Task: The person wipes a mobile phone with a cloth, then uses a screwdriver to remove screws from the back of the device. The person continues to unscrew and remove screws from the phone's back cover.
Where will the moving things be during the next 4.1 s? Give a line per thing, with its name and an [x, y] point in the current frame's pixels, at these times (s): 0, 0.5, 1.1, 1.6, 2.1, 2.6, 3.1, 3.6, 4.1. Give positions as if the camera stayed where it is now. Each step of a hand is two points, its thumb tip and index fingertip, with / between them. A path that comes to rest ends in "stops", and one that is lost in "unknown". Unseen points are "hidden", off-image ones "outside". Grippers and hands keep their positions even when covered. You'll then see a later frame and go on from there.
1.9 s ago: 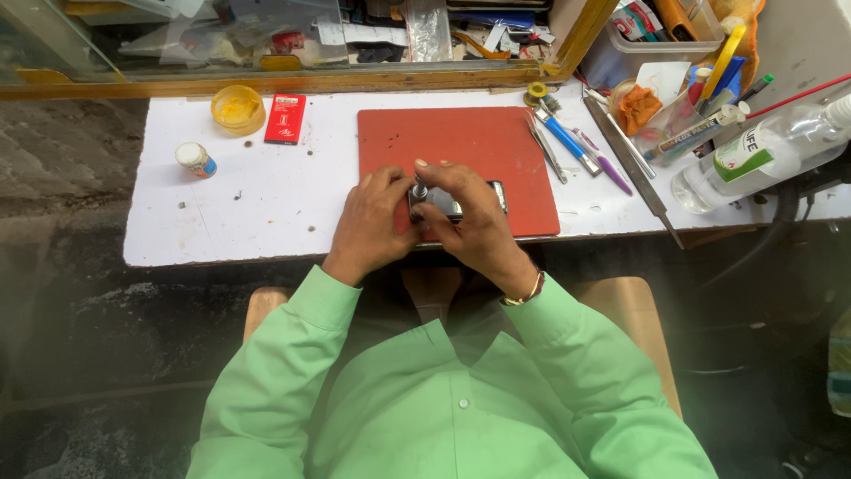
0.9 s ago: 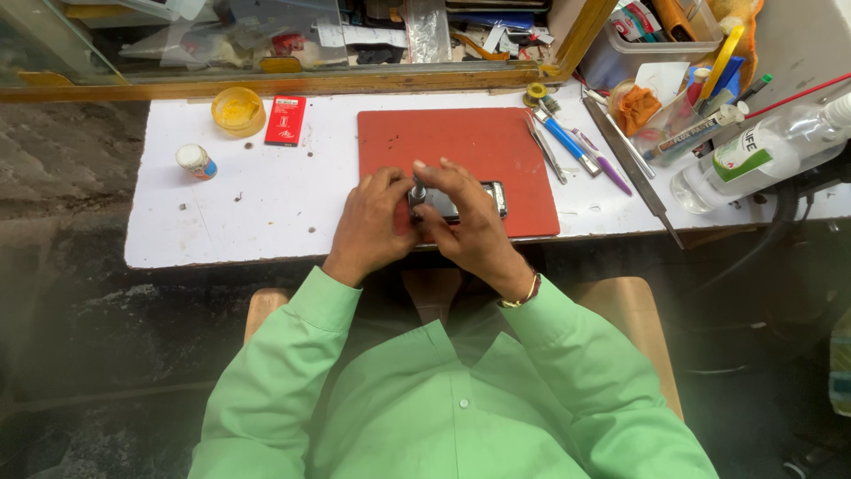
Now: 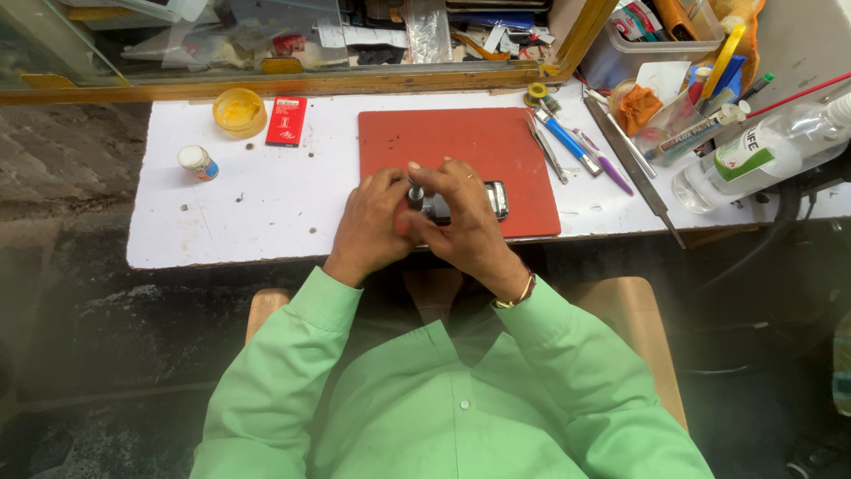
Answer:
grey precision screwdriver: [415, 192] [418, 194] [418, 190] [446, 153] [417, 150] [424, 144] [445, 170] stops
left hand: [418, 222]/[414, 185] [423, 225]/[414, 187] [420, 224]/[415, 189] [429, 231]/[410, 184] [415, 210]/[408, 183] [405, 188]/[397, 176] [402, 186]/[398, 178] [399, 185]/[398, 185] [406, 192]/[398, 192]
right hand: [406, 216]/[413, 167] [416, 210]/[420, 166] [418, 211]/[419, 162] [441, 157]/[449, 136] [417, 149]/[419, 140] [430, 147]/[435, 135] [449, 170]/[465, 144] stops

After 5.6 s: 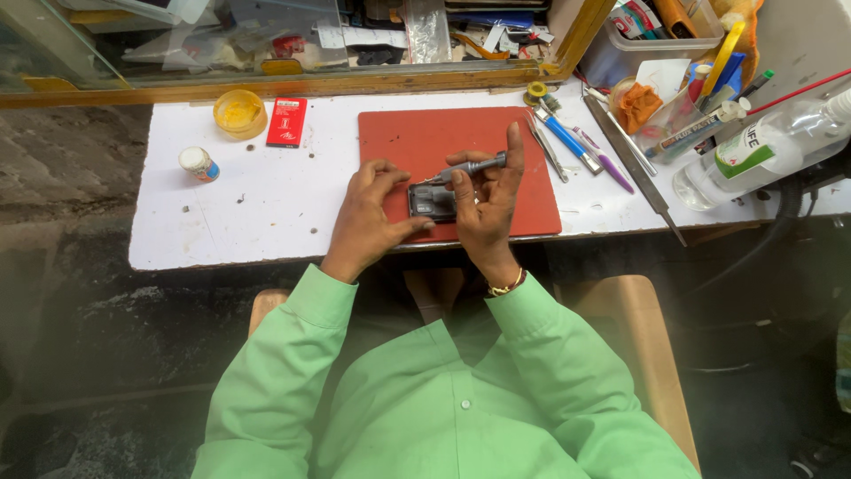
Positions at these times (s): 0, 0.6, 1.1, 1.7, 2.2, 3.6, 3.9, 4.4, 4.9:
grey precision screwdriver: [463, 169] [457, 184] [445, 184] [429, 170] stops
right hand: [455, 172]/[514, 128] [443, 194]/[481, 146] [431, 191]/[456, 141] [418, 188]/[436, 139] [417, 185]/[427, 135] [411, 185]/[424, 137] [410, 188]/[426, 142] [411, 188]/[427, 138] [421, 185]/[433, 137]

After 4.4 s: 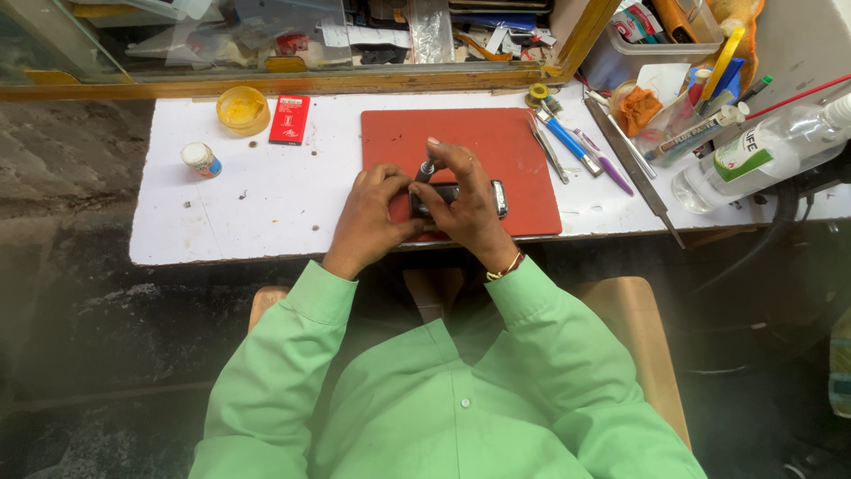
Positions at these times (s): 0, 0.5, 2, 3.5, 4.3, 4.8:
grey precision screwdriver: [425, 169] [428, 166] [428, 155] [457, 165] stops
left hand: [424, 227]/[410, 185] [427, 226]/[412, 184] [429, 227]/[413, 183] [405, 184]/[402, 184] [409, 191]/[401, 192] [412, 194]/[403, 191]
right hand: [411, 187]/[428, 138] [421, 184]/[435, 137] [429, 162]/[427, 151] [461, 163]/[482, 130] [454, 174]/[474, 135] [442, 182]/[486, 131]

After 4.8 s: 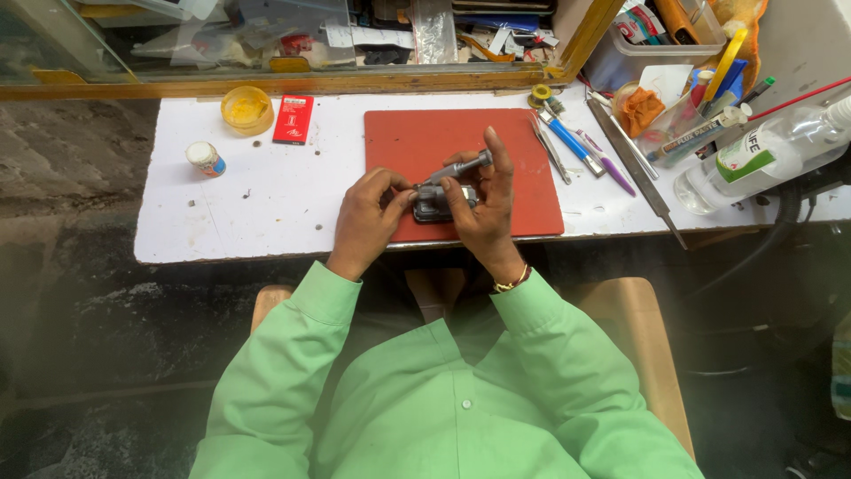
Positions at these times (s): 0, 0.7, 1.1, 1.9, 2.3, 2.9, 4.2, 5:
grey precision screwdriver: [455, 169] [455, 180] [453, 178] [446, 173] [440, 159] [433, 155] [428, 158] [423, 148]
left hand: [415, 194]/[406, 191] [435, 227]/[417, 182] stops
right hand: [444, 183]/[489, 131] [449, 189]/[480, 137] [446, 187]/[470, 136] [436, 182]/[454, 129] [429, 169]/[437, 115] [422, 166]/[423, 112] [435, 170]/[419, 111] [422, 161]/[419, 104]

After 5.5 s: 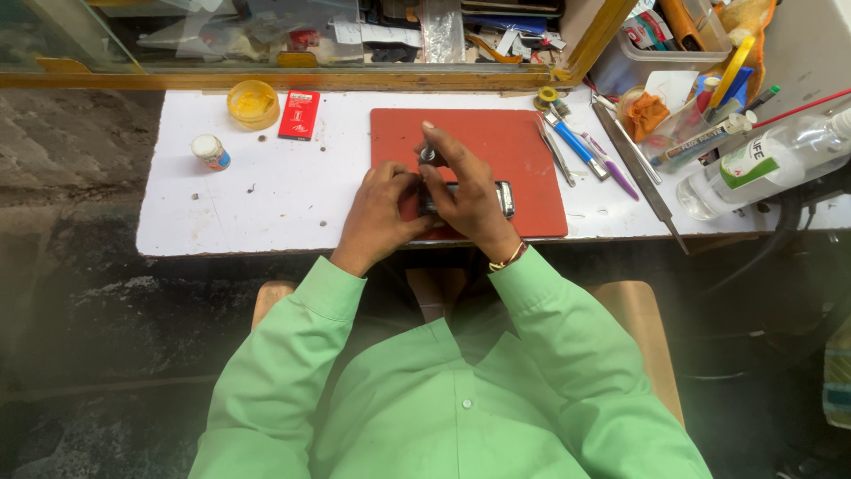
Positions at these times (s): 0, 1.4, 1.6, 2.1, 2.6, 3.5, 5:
grey precision screwdriver: [427, 156] [419, 154] [421, 156] [426, 151] [427, 151] [422, 150] [597, 179]
right hand: [423, 166]/[427, 120] [418, 169]/[413, 122] [414, 172]/[416, 120] [416, 168]/[420, 114] [421, 161]/[420, 109] [423, 168]/[416, 111] [585, 175]/[596, 169]

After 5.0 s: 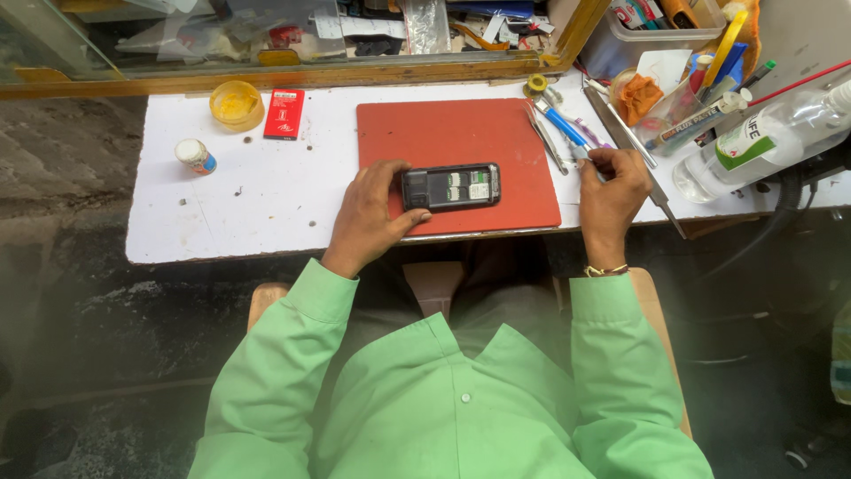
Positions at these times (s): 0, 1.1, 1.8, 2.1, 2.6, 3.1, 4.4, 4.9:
grey precision screwdriver: [593, 165] [597, 161] [594, 160] [585, 163] [592, 151] [608, 150] [518, 194] [475, 212]
left hand: [427, 216]/[406, 168] [425, 214]/[403, 166] [425, 215]/[407, 165] [424, 211]/[402, 166] [411, 195]/[398, 163] [391, 135]/[381, 135] [421, 180]/[407, 172] [430, 188]/[417, 173]
right hand: [581, 161]/[592, 155] [584, 156]/[594, 151] [577, 157]/[589, 150] [571, 162]/[587, 146] [588, 156]/[593, 138] [605, 154]/[610, 137] [514, 203]/[523, 190] [472, 221]/[480, 206]

